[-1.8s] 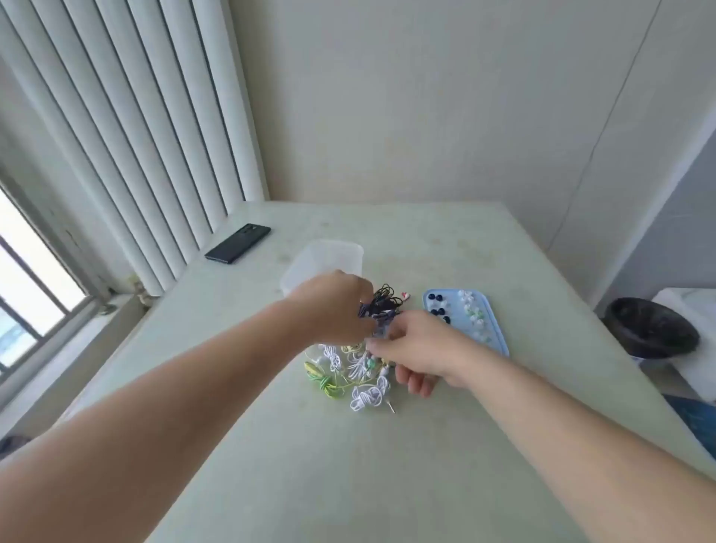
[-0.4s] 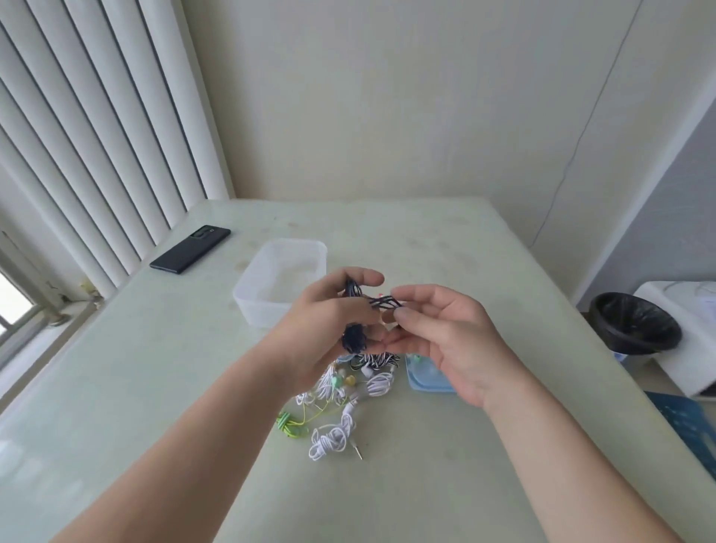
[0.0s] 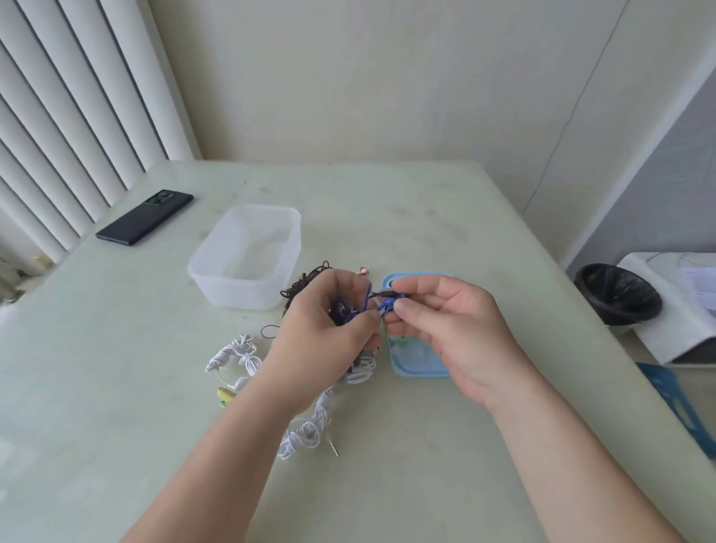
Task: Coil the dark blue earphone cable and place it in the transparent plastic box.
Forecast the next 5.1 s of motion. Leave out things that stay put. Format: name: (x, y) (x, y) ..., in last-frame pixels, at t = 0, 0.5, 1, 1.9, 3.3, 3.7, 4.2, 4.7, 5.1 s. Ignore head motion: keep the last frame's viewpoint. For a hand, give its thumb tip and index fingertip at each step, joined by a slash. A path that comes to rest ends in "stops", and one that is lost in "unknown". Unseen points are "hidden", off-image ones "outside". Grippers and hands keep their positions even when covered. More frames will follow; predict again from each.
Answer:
dark blue earphones: (358, 313) (363, 357) (365, 364) (365, 363) (364, 381) (370, 368) stops
black ear tip: hidden hidden hidden hidden hidden (397, 288) (387, 300) (382, 305) (382, 304)
left hand: (374, 312)/(369, 295) (364, 309)/(368, 316) (379, 317)/(392, 313) (371, 306)/(373, 311) (364, 310)/(365, 313) (359, 304)/(370, 307) (368, 305)/(376, 310) stops
right hand: (399, 308)/(396, 290) (394, 331)/(387, 305) (393, 334)/(388, 308) (400, 324)/(399, 313) (420, 308)/(408, 313) (403, 296)/(402, 287) (392, 316)/(386, 306) (388, 316)/(380, 307) (389, 314)/(381, 309)

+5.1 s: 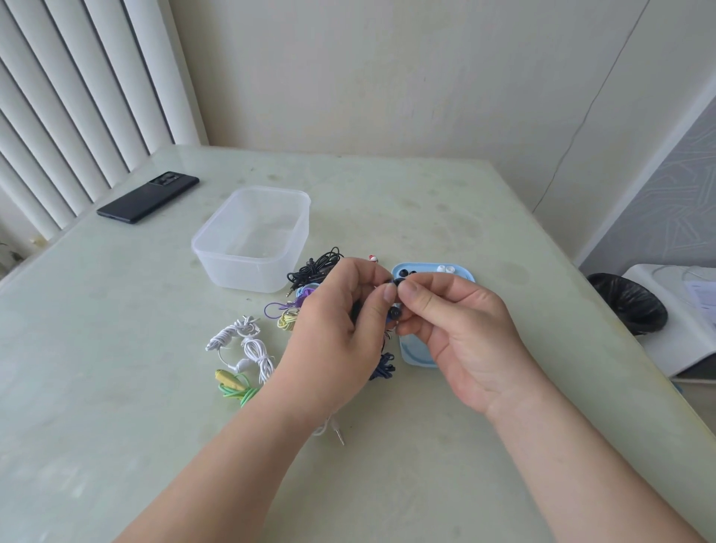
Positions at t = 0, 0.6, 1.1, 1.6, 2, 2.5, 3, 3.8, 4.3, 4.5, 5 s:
dark blue earphones: (384, 347) (384, 353) (387, 348) (391, 327) (393, 326) (387, 330) (389, 332) (390, 351) stops

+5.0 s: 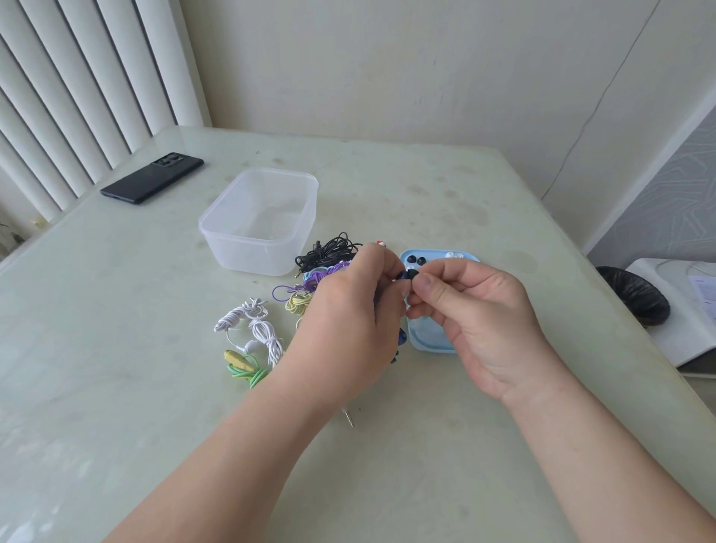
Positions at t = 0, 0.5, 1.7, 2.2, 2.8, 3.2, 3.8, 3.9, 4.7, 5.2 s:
dark blue earphones: (401, 336) (403, 335) (400, 329) (397, 334) (403, 335) (392, 338) (380, 324) (382, 325) (380, 342) (376, 343)
black ear tip: hidden hidden hidden hidden hidden hidden hidden hidden (424, 279) (414, 266)
left hand: (396, 283)/(394, 283) (400, 285)/(396, 282) (395, 281)/(394, 277) (394, 281)/(410, 275) (399, 284)/(413, 282) (404, 267)/(396, 278) (382, 254)/(371, 269) (382, 260)/(368, 258) (379, 275)/(388, 271) (376, 274)/(385, 270)
right hand: (419, 285)/(415, 279) (421, 281)/(413, 283) (427, 276)/(412, 266) (429, 279)/(411, 269) (431, 275)/(416, 272) (424, 278)/(419, 278) (409, 295)/(406, 290) (415, 291)/(409, 288) (435, 272)/(432, 273) (408, 281)/(405, 289)

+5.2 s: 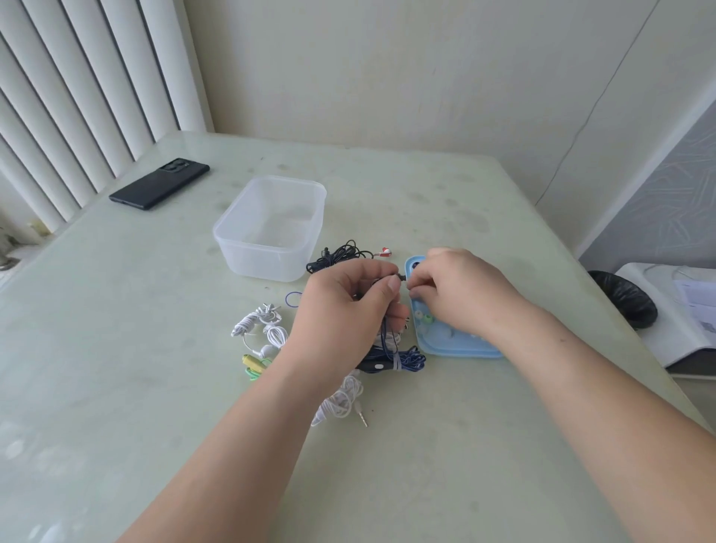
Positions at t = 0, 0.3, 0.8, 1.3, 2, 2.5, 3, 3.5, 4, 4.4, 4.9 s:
dark blue earphones: (388, 347) (391, 345) (403, 354) (405, 358) (404, 352) (405, 349) (405, 348) (406, 355) (404, 356) (378, 324) (394, 293)
black ear tip: (423, 273) (417, 265) (425, 279) (423, 283) (416, 279) (416, 274) (420, 271) (420, 280) (415, 280) (380, 234) (404, 200)
left hand: (388, 281)/(396, 277) (393, 279)/(402, 275) (407, 287)/(421, 289) (410, 288)/(419, 292) (407, 284)/(411, 281) (408, 285)/(409, 278) (409, 281)/(415, 276) (414, 289)/(419, 278) (401, 289)/(420, 271) (374, 249)/(384, 230) (394, 215)/(410, 195)
right hand: (415, 287)/(411, 295) (423, 272)/(418, 263) (432, 293)/(427, 282) (423, 295)/(426, 284) (427, 288)/(420, 283) (431, 287)/(419, 277) (442, 278)/(427, 275) (429, 278)/(412, 290) (428, 303)/(400, 296) (388, 356)/(380, 310) (398, 303)/(386, 289)

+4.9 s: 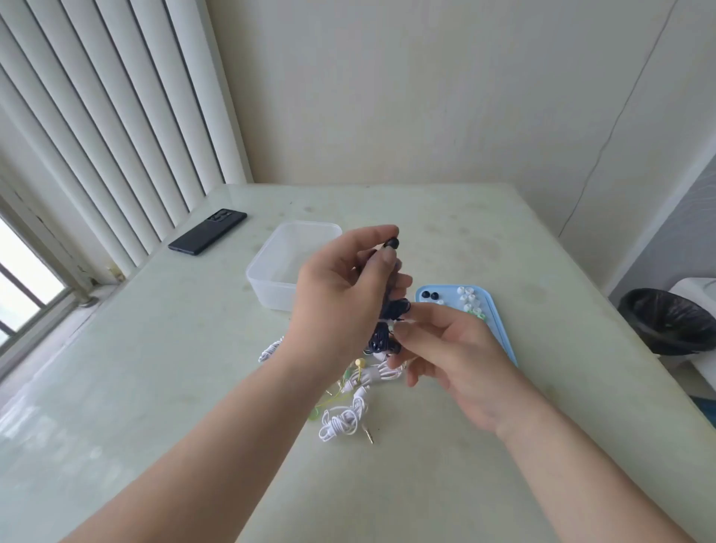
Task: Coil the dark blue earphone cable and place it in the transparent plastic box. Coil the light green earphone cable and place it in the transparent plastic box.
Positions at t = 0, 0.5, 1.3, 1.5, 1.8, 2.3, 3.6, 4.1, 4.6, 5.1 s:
dark blue earphones: (386, 322) (328, 220) (304, 283) stops
light green and yellow earphones: (318, 410) (318, 410) (318, 410) (318, 410) (318, 410) (289, 386) (423, 322) (415, 329) (386, 363) (382, 370)
black ear tip: (392, 243) (342, 188) hidden hidden hidden hidden hidden hidden hidden hidden
left hand: (384, 256)/(397, 239) (329, 193)/(348, 178) (291, 250)/(312, 243) (292, 269)/(301, 274) (313, 289)/(321, 299) (291, 396)/(299, 391) (410, 309)/(401, 308) (397, 325)/(409, 320) (396, 324)/(407, 305) (392, 314)/(395, 311)
right hand: (394, 330)/(386, 318) (350, 234)/(332, 232) (354, 241)/(346, 244) (354, 257)/(345, 260) (335, 321)/(334, 333) (345, 360)/(339, 371) (431, 324)/(425, 292) (424, 315)/(427, 314) (440, 308)/(421, 299) (443, 302)/(437, 300)

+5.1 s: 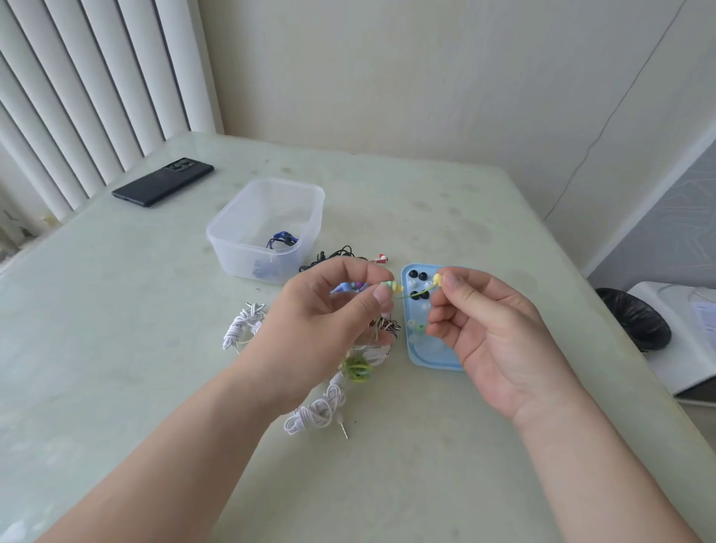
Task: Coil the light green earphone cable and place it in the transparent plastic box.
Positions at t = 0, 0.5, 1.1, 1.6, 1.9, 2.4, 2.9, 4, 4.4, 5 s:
light green and yellow earphones: (361, 356) (376, 353) (382, 362) (380, 372) (380, 372) (378, 362) (380, 365) (380, 363) (381, 360) (386, 369)
light green ear tip: (436, 325) (436, 325) (436, 325) (437, 325) (431, 297) (414, 295) (410, 298) (402, 296) (396, 292) (408, 305)
left hand: (383, 292)/(386, 289) (380, 290)/(385, 280) (381, 306)/(389, 303) (386, 315)/(397, 313) (387, 310)/(394, 302) (389, 304)/(396, 298) (387, 303)/(394, 299) (382, 299)/(387, 295) (380, 298)/(388, 294) (395, 318)/(398, 304)
right hand: (443, 283)/(436, 280) (409, 320)/(399, 307) (489, 271)/(487, 268) (438, 318)/(439, 326) (436, 300)/(429, 301) (421, 305)/(412, 296) (417, 305)/(408, 301) (415, 300)/(407, 296) (415, 308)/(401, 294) (415, 300)/(406, 295)

